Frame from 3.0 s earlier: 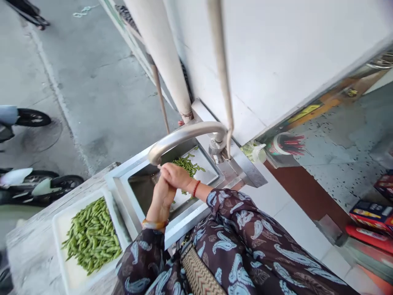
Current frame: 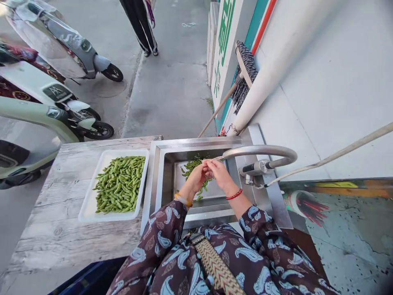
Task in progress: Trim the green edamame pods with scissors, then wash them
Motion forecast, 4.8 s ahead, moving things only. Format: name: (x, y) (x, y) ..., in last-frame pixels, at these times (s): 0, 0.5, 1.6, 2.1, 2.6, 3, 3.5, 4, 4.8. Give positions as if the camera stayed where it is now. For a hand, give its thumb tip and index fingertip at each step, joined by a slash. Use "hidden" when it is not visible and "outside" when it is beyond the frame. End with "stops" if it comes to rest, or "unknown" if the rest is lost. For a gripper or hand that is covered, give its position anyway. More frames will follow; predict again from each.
curved steel faucet spout: (267, 149) (267, 149) (267, 149) (267, 149) (270, 159) (275, 170) (268, 152) stops
left hand: (210, 163)/(209, 167) (209, 168)/(210, 167) (198, 177)/(200, 177) (197, 179)/(199, 178) (196, 182)/(198, 181) (194, 182)/(196, 181) (194, 181)/(195, 181) (193, 182)/(193, 180) (209, 161)/(209, 165)
right hand: (206, 162)/(204, 162) (209, 163)/(205, 162) (242, 176)/(237, 172) (234, 174)/(238, 158) (234, 172)/(227, 166) (236, 181)/(227, 176) (207, 180)/(204, 174) (209, 171)/(206, 171) (211, 161)/(209, 165)

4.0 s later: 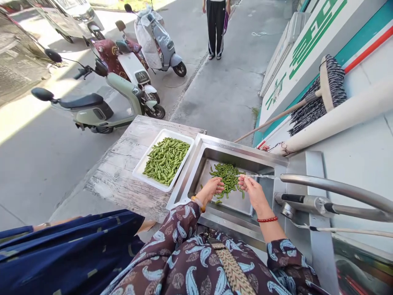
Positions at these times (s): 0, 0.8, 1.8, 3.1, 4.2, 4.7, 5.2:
left hand: (222, 181)/(222, 180) (247, 168)/(246, 173) (251, 171)/(254, 172) (252, 178)/(252, 180) (232, 181)/(233, 183) (229, 180)/(231, 182) (218, 173)/(216, 171)
right hand: (244, 178)/(239, 177) (251, 169)/(248, 172) (261, 187)/(257, 186) (255, 178)/(253, 186) (269, 192)/(265, 183) (266, 191)/(264, 181) (248, 175)/(249, 174)

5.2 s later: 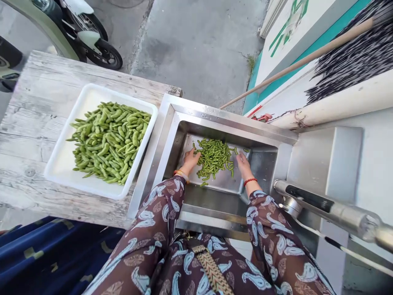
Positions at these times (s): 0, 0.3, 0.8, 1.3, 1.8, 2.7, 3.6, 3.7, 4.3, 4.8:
handful of green edamame pods: (214, 157) (213, 152) (208, 150) hidden (5, 174) hidden hidden hidden hidden hidden
handful of green edamame pods: hidden hidden (204, 159) (204, 159) (204, 159) (204, 159) (206, 174) (208, 174) (209, 180) (206, 177)
left hand: (201, 153)/(198, 149) (210, 148)/(208, 144) (216, 154)/(218, 152) (68, 144)/(81, 130) (117, 171)/(94, 149) (189, 175)/(196, 160) (202, 168)/(208, 161) (200, 172)/(207, 165) (204, 187)/(210, 171) (193, 189)/(199, 165)
right hand: (237, 154)/(238, 151) (225, 146)/(226, 144) unknown

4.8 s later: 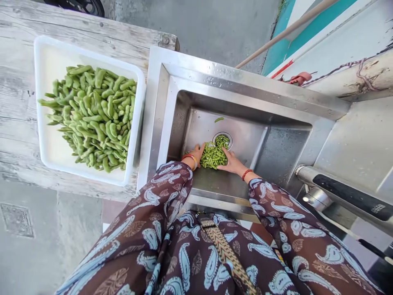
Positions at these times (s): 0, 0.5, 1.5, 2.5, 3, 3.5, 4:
handful of green edamame pods: (213, 157) (214, 154) (102, 121) (103, 133) hidden hidden hidden
left hand: (199, 169)/(206, 144) (217, 168)/(214, 143) (91, 153)/(61, 110) (92, 146)/(91, 138) (85, 130)/(82, 133) (187, 167)/(191, 165) (206, 148)/(209, 139)
right hand: (218, 168)/(222, 149) (216, 150)/(216, 145) (76, 105)/(73, 88) (89, 143)/(69, 135) (202, 143)/(203, 125) (232, 157)/(233, 154) (217, 140)/(212, 135)

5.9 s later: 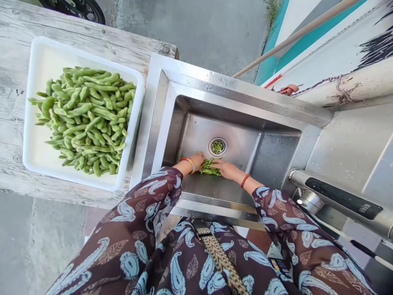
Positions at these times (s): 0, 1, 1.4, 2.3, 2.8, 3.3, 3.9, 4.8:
handful of green edamame pods: (209, 168) (211, 168) (209, 165) (69, 145) (80, 158) hidden hidden hidden
left hand: (201, 167)/(205, 162) (193, 173)/(199, 159) (208, 175)/(209, 158) (88, 164)/(42, 120) (82, 177)/(49, 147) (70, 172)/(81, 158) (77, 145)/(83, 145) (126, 197)/(126, 199)
right hand: (220, 167)/(211, 163) (225, 166)/(223, 164) (208, 167)/(209, 157) (30, 151)/(30, 121) (86, 154)/(64, 138) (90, 140)/(68, 128) (83, 156)/(74, 149) (55, 185)/(69, 179)

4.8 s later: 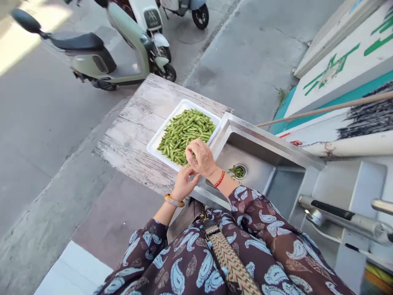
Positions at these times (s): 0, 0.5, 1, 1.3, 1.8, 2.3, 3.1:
few green edamame pods: (236, 171) (236, 171) (236, 171) (248, 172) (227, 167) (228, 173) hidden
left hand: (199, 174)/(198, 176) (228, 160)/(229, 160) (237, 171)/(240, 170) (238, 168)/(239, 167) (240, 160)/(238, 162) (236, 173)/(236, 172) unknown
right hand: (189, 152)/(188, 153) (263, 182)/(261, 176) (243, 177)/(240, 175) (252, 169)/(249, 168) (247, 166)/(244, 166) (249, 173)/(246, 171) (243, 171)/(241, 170)

